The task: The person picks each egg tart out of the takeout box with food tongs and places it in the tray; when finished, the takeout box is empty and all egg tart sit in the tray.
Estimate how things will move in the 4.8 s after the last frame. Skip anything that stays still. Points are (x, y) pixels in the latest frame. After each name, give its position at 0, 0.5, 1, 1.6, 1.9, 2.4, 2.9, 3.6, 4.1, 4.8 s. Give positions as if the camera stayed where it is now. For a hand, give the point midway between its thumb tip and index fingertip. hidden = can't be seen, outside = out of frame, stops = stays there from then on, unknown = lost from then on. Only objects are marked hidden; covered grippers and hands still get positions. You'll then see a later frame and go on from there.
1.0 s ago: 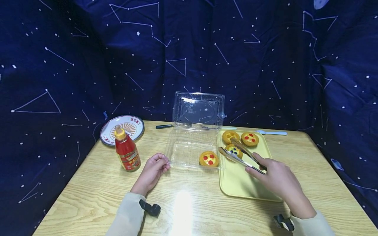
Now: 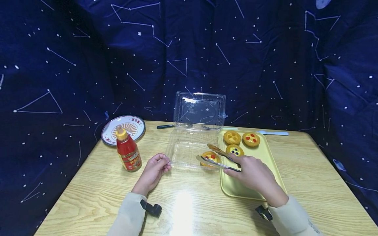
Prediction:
metal food tongs: (221, 159) (218, 159) (213, 156) (213, 157) (211, 155) (212, 154) (213, 157) (213, 158) (212, 155) (228, 156)
egg tart with red toppings: (210, 160) (210, 160) (210, 160) (209, 159) (206, 157) (203, 156) (202, 154) (201, 155) (200, 153) (213, 148)
right hand: (229, 162) (225, 161) (220, 158) (221, 160) (219, 157) (220, 156) (220, 160) (220, 160) (220, 158) (235, 158)

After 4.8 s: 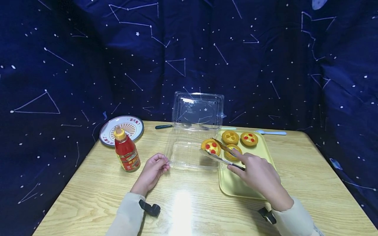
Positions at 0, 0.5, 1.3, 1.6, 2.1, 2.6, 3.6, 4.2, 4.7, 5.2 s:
metal food tongs: (226, 156) (246, 156) (269, 160) (268, 162) (267, 163) (268, 161) (272, 158) (283, 159) (292, 155) (293, 152)
egg tart with red toppings: (211, 148) (230, 147) (254, 150) (255, 152) (254, 155) stops
right hand: (233, 158) (252, 159) (276, 163) (276, 164) (275, 164) (277, 163) (282, 162) (290, 162) (299, 160) (301, 156)

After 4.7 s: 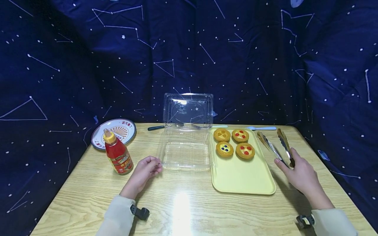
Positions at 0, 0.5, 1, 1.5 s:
left hand: (164, 161) (162, 163) (159, 164) (156, 166)

